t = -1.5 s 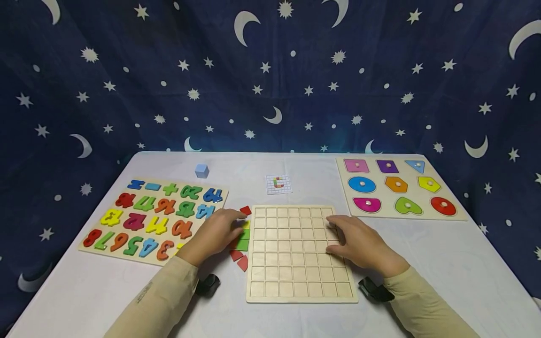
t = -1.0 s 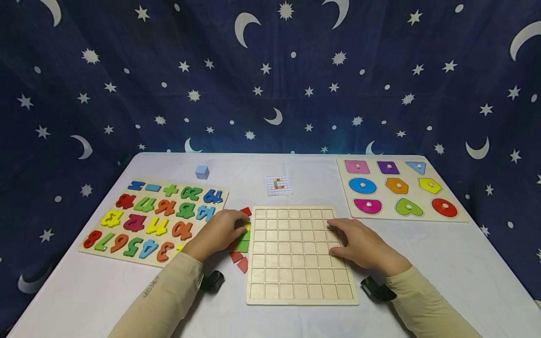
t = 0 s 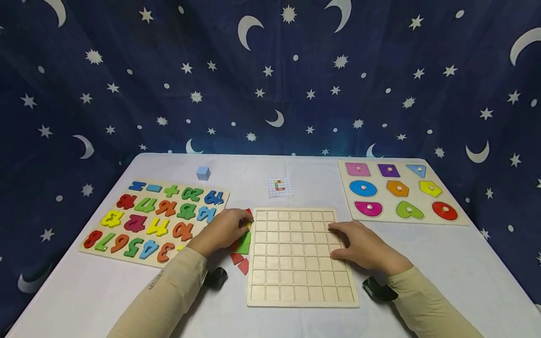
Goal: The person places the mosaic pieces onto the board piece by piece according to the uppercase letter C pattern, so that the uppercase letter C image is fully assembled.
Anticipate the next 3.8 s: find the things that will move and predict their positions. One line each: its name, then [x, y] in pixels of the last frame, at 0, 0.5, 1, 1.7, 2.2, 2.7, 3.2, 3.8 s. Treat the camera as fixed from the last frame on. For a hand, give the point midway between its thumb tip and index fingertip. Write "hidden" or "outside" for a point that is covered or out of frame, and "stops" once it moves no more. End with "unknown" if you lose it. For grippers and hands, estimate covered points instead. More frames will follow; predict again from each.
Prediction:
yellow quarter-circle mosaic piece: [249, 226] [249, 225] [253, 224] [272, 225] [280, 226] [285, 226] stops
left hand: [253, 226] [253, 226] [257, 225] [274, 228] [283, 229] [287, 229] stops

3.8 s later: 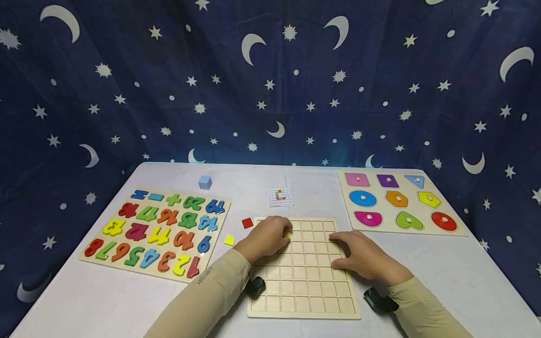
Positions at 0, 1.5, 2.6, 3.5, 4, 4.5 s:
red square mosaic piece: [247, 223] [247, 223] [247, 223] [254, 223] [265, 226] [274, 229]
left hand: [290, 236] [246, 220] [249, 224] [257, 223] [267, 226] [276, 230]

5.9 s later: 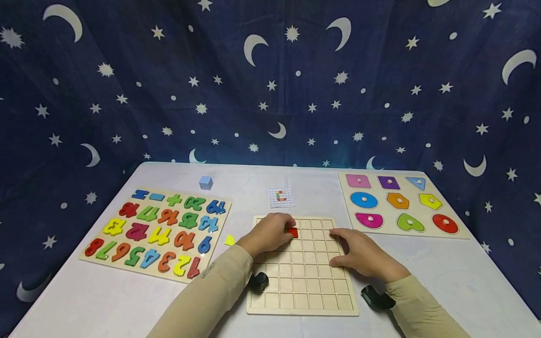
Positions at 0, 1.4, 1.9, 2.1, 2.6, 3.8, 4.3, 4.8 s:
left hand: [295, 233] [296, 234] [287, 229] [280, 227] [259, 223] [231, 238] stops

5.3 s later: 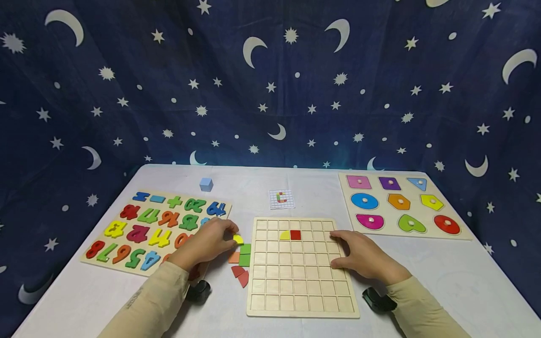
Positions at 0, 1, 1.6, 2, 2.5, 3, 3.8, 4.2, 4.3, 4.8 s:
yellow quarter-circle mosaic piece: [238, 239] [272, 234] [292, 233] [302, 234] [309, 235] stops
left hand: [238, 241] [272, 234] [292, 234] [303, 234] [309, 235] [309, 236] [305, 234] [290, 231] [285, 231] [265, 233]

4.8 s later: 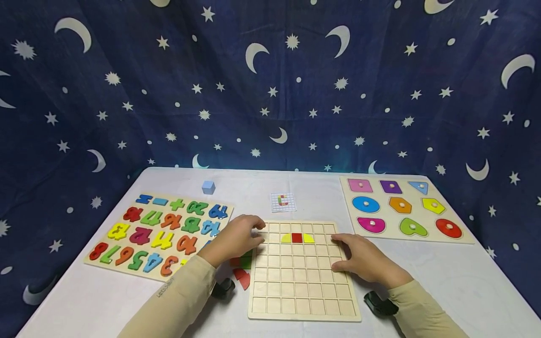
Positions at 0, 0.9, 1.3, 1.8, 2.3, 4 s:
green square mosaic piece: hidden [247, 251] [247, 251] [248, 251] [247, 250] [267, 245]
left hand: [266, 235] [245, 248] [245, 247] [247, 248] [248, 250] [269, 245]

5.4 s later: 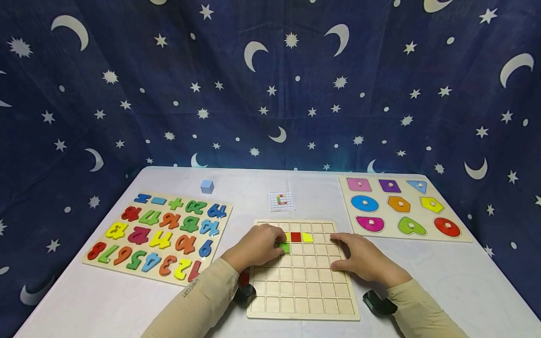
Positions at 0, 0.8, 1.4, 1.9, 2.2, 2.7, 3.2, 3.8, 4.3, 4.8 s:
left hand: [285, 248] [286, 248] [285, 247] [267, 246] [253, 249] [246, 258] stops

